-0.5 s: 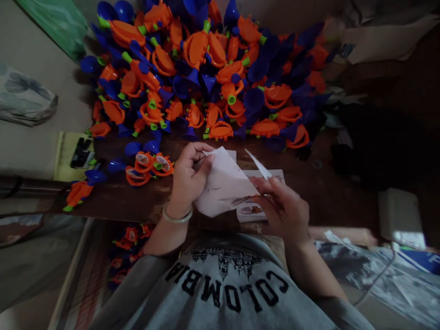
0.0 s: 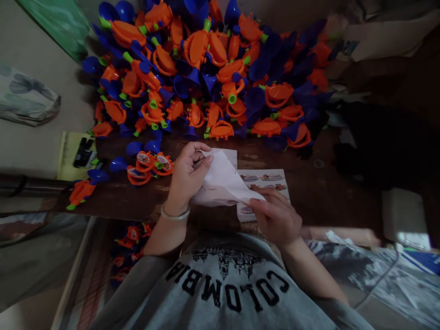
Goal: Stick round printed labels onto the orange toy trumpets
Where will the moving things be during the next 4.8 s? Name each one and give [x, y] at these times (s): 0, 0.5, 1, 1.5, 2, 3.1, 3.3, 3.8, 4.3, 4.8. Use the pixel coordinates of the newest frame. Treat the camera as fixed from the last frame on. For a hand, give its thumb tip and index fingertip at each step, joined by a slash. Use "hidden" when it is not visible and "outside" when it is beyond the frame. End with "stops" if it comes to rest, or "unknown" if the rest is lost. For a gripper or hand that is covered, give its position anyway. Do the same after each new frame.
white label backing sheet: [220, 180] [206, 164] stops
orange and blue toy trumpet: [221, 131] [224, 132] [216, 121] [231, 188] [230, 184] [231, 180] [234, 180] [238, 178] [218, 176] [228, 181]
oval printed label: [249, 195] [264, 196] [283, 198] [255, 209] [237, 190] [235, 186] [236, 187] [239, 185] hidden hidden
oval printed label: [281, 166] [308, 168] [340, 169] [277, 149] [262, 149] [270, 142] [271, 141] [272, 131] [236, 174] [232, 190]
left hand: [214, 157]/[209, 153] [231, 138]/[233, 130] [223, 132]/[223, 120] [231, 208]/[233, 161] [235, 202]/[229, 173] [235, 198]/[227, 177] [237, 199]/[228, 178] [234, 192]/[229, 166] [234, 189]/[223, 156] [239, 206]/[230, 168]

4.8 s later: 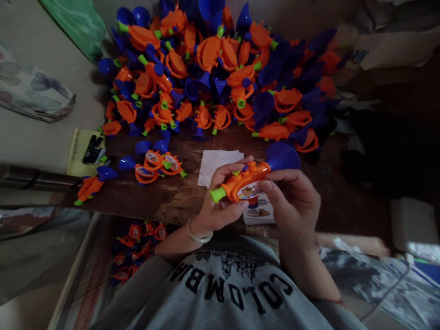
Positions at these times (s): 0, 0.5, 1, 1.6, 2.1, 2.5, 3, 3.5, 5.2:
white label backing sheet: [219, 163] [219, 163] [219, 163] [219, 163] [223, 165] [209, 159] stops
sheet of printed labels: [260, 209] [260, 209] [260, 209] [260, 209] [272, 194] [286, 189] [273, 165] [268, 166] [244, 173]
orange and blue toy trumpet: [246, 181] [247, 180] [242, 181] [138, 161] stops
oval printed label: [250, 190] [249, 189] [244, 186] [169, 169] [139, 162] stops
left hand: [252, 206]/[243, 169] [250, 200]/[244, 170] [247, 197]/[240, 172] [170, 167]/[153, 148] [221, 186]/[230, 172] [227, 165]/[237, 173] [239, 183]/[239, 172] [234, 185]/[234, 178] [226, 163]/[225, 163]
right hand: [261, 182]/[265, 179] [259, 182]/[262, 179] [252, 179]/[272, 163] [261, 210]/[255, 198] [267, 208]/[259, 208] [285, 217]/[279, 218] [270, 192]/[279, 170] [270, 186]/[271, 179] [256, 210]/[256, 206]

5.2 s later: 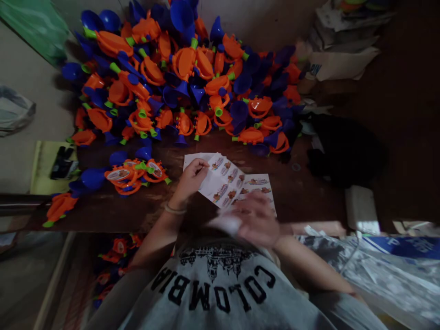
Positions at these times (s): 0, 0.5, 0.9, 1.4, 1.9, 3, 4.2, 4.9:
orange and blue toy trumpet: [250, 136] [225, 151] [202, 165] [214, 178] [217, 184] [213, 182] [206, 174] [210, 180]
oval printed label: hidden hidden [258, 155] [242, 186] [226, 191] [217, 189] hidden hidden
oval printed label: [224, 224] [253, 195] [281, 167] [296, 149] [266, 151] [260, 142] [204, 190] [215, 186]
left hand: [208, 168]/[208, 168] [218, 177]/[225, 170] [226, 175]/[219, 166] [215, 197]/[203, 163] [230, 210]/[214, 169] [218, 200]/[209, 174] [214, 191]/[200, 162] [213, 200]/[203, 166]

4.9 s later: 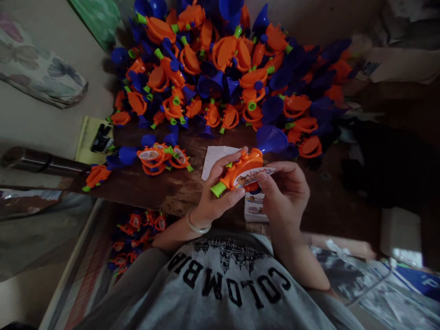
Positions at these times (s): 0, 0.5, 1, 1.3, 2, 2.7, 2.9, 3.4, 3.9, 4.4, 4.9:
sheet of printed labels: [268, 174] [268, 174] [268, 174] [268, 174] [235, 169] [240, 168] [227, 158] [241, 160] [240, 165] [236, 159] [236, 159]
orange and blue toy trumpet: [244, 171] [244, 171] [246, 174] [202, 177] [177, 179] stops
orange and blue toy trumpet: [296, 135] [296, 135] [296, 135] [296, 135] [296, 135] [296, 135] [296, 135] [296, 135] [298, 134] [259, 196] [256, 183]
oval printed label: [253, 176] [252, 177] [252, 176] [220, 177] [175, 178] stops
oval printed label: hidden hidden hidden hidden hidden hidden [261, 195] [264, 186] [267, 177] [270, 167] [260, 188]
oval printed label: hidden hidden hidden hidden hidden hidden [256, 183] [236, 183] [310, 121] [378, 147] [343, 142]
left hand: [244, 191]/[239, 155] [245, 191]/[242, 162] [243, 196]/[243, 168] [204, 196]/[211, 186] [222, 192]/[225, 174] [219, 167]/[225, 161] [212, 162]/[216, 153] [226, 163]/[226, 160] [233, 165]/[223, 145] [258, 186]/[266, 171] [252, 202]/[241, 168]
right hand: [257, 173]/[266, 169] [256, 173]/[262, 169] [245, 174]/[310, 134] [254, 159]/[275, 137] [257, 166]/[267, 151] [238, 201]/[234, 205] [249, 198]/[254, 187] [244, 203]/[238, 205] [291, 146]/[311, 129] [271, 187]/[305, 168] [267, 185]/[334, 167]

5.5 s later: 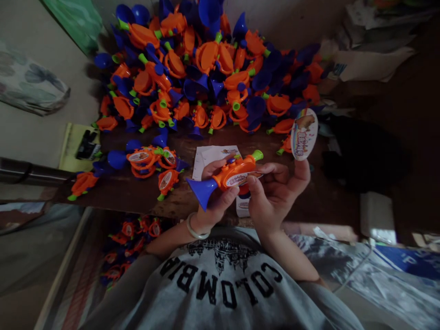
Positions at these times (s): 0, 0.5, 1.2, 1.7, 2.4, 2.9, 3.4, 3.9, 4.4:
oval printed label: [304, 134] [302, 141] [304, 125] [287, 124] [244, 174] [237, 180] [238, 184] stops
left hand: [237, 190]/[224, 165] [232, 187]/[222, 167] [232, 192]/[221, 174] [226, 176]/[224, 160] [226, 184]/[219, 153] [222, 192]/[226, 156] [224, 196]/[228, 158] [227, 191]/[229, 162] [229, 195]/[228, 168]
right hand: [248, 177]/[298, 156] [246, 178]/[296, 158] [246, 172]/[297, 148] [239, 174]/[283, 143] [257, 180]/[262, 174] [251, 175]/[254, 178] [250, 178]/[255, 181] [248, 177]/[253, 182] [247, 173]/[250, 179]

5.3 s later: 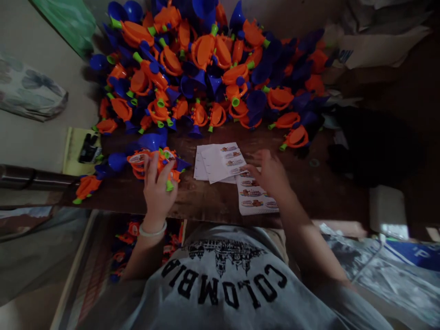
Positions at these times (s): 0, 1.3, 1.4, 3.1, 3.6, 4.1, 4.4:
sheet of printed labels: [224, 162] [233, 193] [234, 193] [228, 176] [228, 171] [226, 166] [226, 166]
orange and blue toy trumpet: [162, 165] [157, 173] stops
orange and blue toy trumpet: [296, 138] [296, 138] [296, 138] [296, 138] [299, 135] [288, 155] [276, 176]
oval printed label: hidden hidden hidden hidden [298, 115] [312, 124] [328, 133]
left hand: [179, 179]/[177, 162] [241, 173]/[244, 158] [242, 175]/[246, 160] [234, 145]/[241, 139] [241, 153]/[246, 148] [270, 182]/[273, 175] [262, 189]/[264, 152]
right hand: [249, 163]/[256, 155] [244, 181]/[242, 175] [244, 182]/[243, 177] unknown

